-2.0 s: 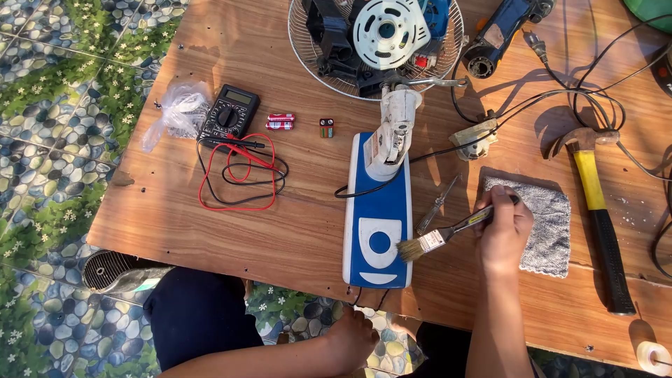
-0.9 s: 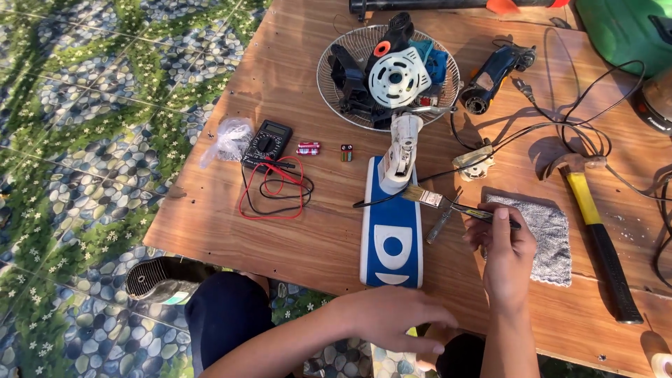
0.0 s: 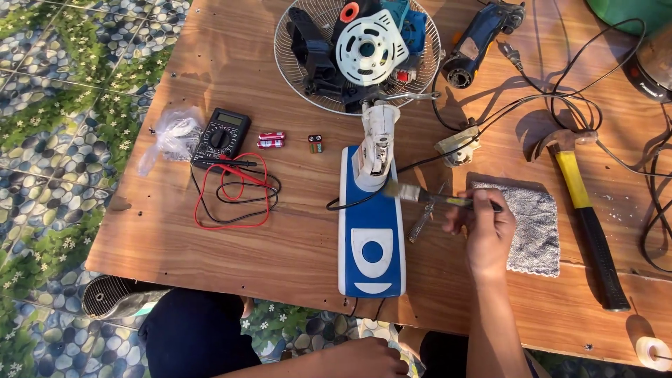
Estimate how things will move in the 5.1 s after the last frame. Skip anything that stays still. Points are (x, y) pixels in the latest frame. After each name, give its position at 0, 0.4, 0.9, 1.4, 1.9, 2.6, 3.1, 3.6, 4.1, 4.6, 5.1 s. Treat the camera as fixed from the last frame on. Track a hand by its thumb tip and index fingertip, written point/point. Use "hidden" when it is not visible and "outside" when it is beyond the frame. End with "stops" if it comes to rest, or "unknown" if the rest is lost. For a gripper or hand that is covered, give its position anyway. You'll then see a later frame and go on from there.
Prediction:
paintbrush with black and yellow handle: (441, 198) (438, 201) (406, 244) (404, 224) (443, 207) (425, 221) (440, 218) (423, 240) (459, 226) (449, 208) (469, 218)
left hand: outside outside outside outside outside outside outside (406, 377)/(400, 370) (346, 219)/(347, 197) (343, 205)/(345, 198) (364, 219)/(368, 208)
right hand: (480, 193)/(463, 200) (483, 195)/(465, 201) (442, 215)/(427, 233) (445, 208)/(427, 220) (485, 201)/(467, 209) (465, 204)/(446, 216) (464, 224)/(455, 216) (455, 241)/(445, 237) (510, 221)/(483, 226) (493, 204)/(471, 210) (524, 218)/(500, 225)

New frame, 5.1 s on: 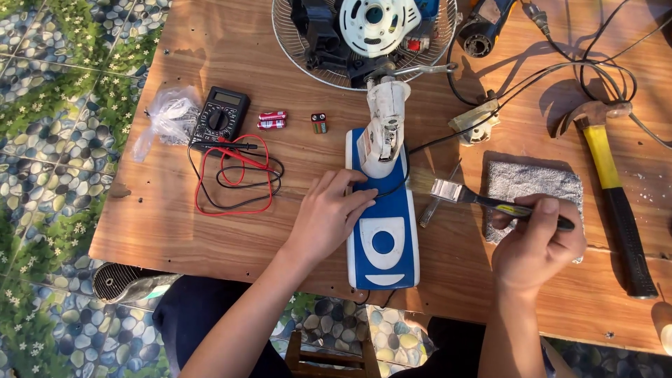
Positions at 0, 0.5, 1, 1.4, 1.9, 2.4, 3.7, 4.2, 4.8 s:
paintbrush with black and yellow handle: (486, 202) (457, 185) (442, 153) (436, 166) (449, 175) (457, 169) (460, 203) (449, 188) (462, 185)
left hand: (371, 203)/(375, 192) (387, 241)/(377, 201) (386, 238)/(382, 197) (385, 235)/(381, 190) (385, 234)/(382, 187) (391, 235)/(359, 176) (423, 304)/(416, 291) (427, 322)/(410, 313) (426, 329)/(408, 319)
right hand: (549, 202)/(520, 209) (497, 181)/(478, 185) (463, 158)/(452, 156) (451, 170)/(441, 166) (483, 174)/(463, 176) (495, 171)/(481, 173) (509, 203)/(492, 207) (500, 182)/(481, 189) (512, 167)/(495, 181)

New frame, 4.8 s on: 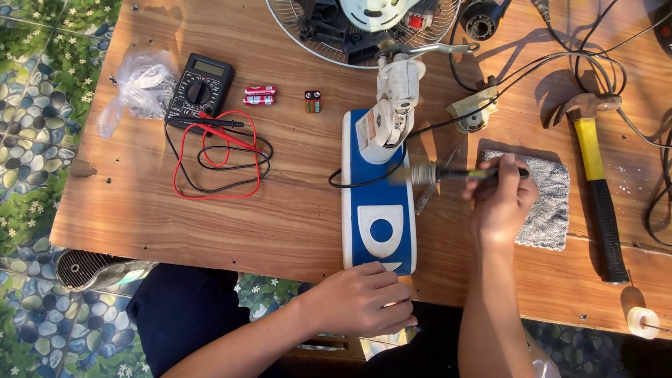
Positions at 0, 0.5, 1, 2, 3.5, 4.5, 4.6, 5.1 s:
paintbrush with black and yellow handle: (457, 174) (462, 138) (445, 130) (454, 201) (452, 216) (431, 198) (426, 208) (428, 202)
left hand: (419, 318)/(400, 308) (417, 320)/(402, 310) (417, 321)/(401, 315) (418, 327)/(398, 319) (420, 336)/(397, 327) (418, 335)/(392, 325) (410, 323)/(386, 316) (437, 347)/(415, 335)
right hand: (508, 157)/(489, 171) (511, 133)/(489, 139) (483, 130)/(464, 133) (500, 172)/(480, 188) (497, 181)/(474, 199) (479, 176)/(457, 188) (467, 178)/(446, 195) (473, 180)/(451, 191)

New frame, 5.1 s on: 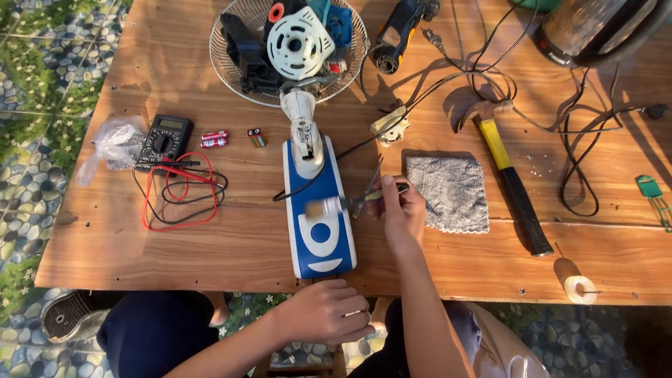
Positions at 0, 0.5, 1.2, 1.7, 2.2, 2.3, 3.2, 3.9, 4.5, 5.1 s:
paintbrush with black and yellow handle: (356, 202) (367, 197) (366, 211) (376, 192) (383, 184) (380, 186) (353, 161) (395, 202) (379, 172) (378, 224)
left hand: (378, 328)/(360, 322) (368, 320)/(350, 314) (376, 343)/(352, 334) (373, 346)/(373, 326) (367, 352)/(375, 324) (367, 351)/(373, 322) (363, 355)/(371, 333) (365, 358)/(358, 338) (366, 363)/(359, 344) (363, 351)/(363, 346)
right hand: (386, 177)/(374, 191) (403, 175)/(386, 189) (395, 178)/(381, 196) (411, 172)/(399, 185) (421, 167)/(408, 179) (418, 166)/(403, 180) (366, 170)/(363, 162) (432, 172)/(412, 193) (412, 168)/(398, 175) (399, 178)/(390, 203)

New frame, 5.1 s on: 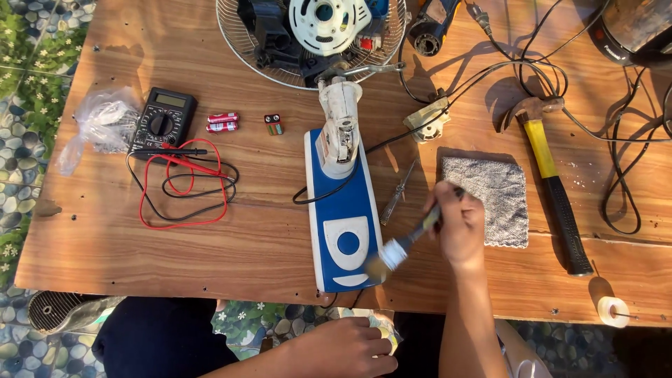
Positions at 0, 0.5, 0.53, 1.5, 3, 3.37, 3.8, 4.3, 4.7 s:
paintbrush with black and yellow handle: (414, 236) (408, 224) (412, 243) (422, 231) (445, 272) (437, 270) (418, 219) (440, 244) (397, 276)
left hand: (388, 369)/(387, 362) (386, 375)/(392, 365) (386, 374)/(392, 365) outside/(382, 364) outside (213, 353)/(218, 334) (287, 351)/(292, 336) (329, 333)/(324, 327) (350, 324)/(343, 308)
right hand: (442, 187)/(429, 213) (444, 192)/(429, 209) (445, 192)/(430, 211) (447, 191)/(438, 207) (492, 318)/(474, 286) (474, 308)/(463, 289) (465, 217)/(439, 217) (488, 225)/(464, 237) (436, 258)/(418, 267)

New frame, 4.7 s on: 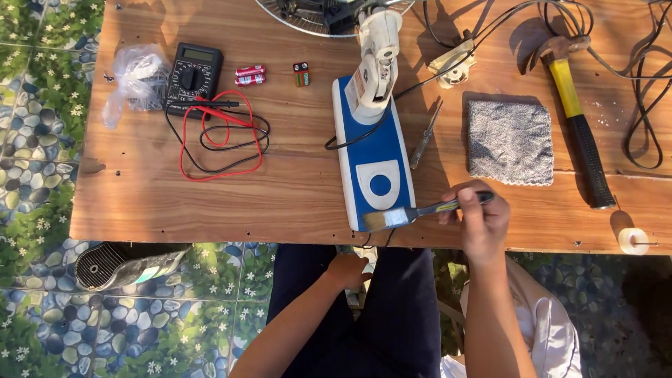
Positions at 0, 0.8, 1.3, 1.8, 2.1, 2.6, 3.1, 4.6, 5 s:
paintbrush with black and yellow handle: (427, 210) (472, 228) (465, 206) (414, 135) (389, 167) (381, 161) (364, 151) hidden hidden
left hand: (373, 276)/(365, 263) (363, 262)/(358, 244) (359, 262)/(356, 242) (356, 260)/(355, 239) (357, 260)/(355, 239) (357, 261)/(352, 243) (355, 265)/(347, 258) (356, 264)/(353, 250) (355, 263)/(353, 251)
right hand: (465, 189)/(447, 201) (500, 203)/(485, 223) (516, 182)/(495, 195) (456, 127)/(436, 133) (415, 144)/(402, 158) (404, 173)/(396, 168) (374, 189)/(368, 162) (311, 76)/(335, 85) (308, 66)/(337, 86)

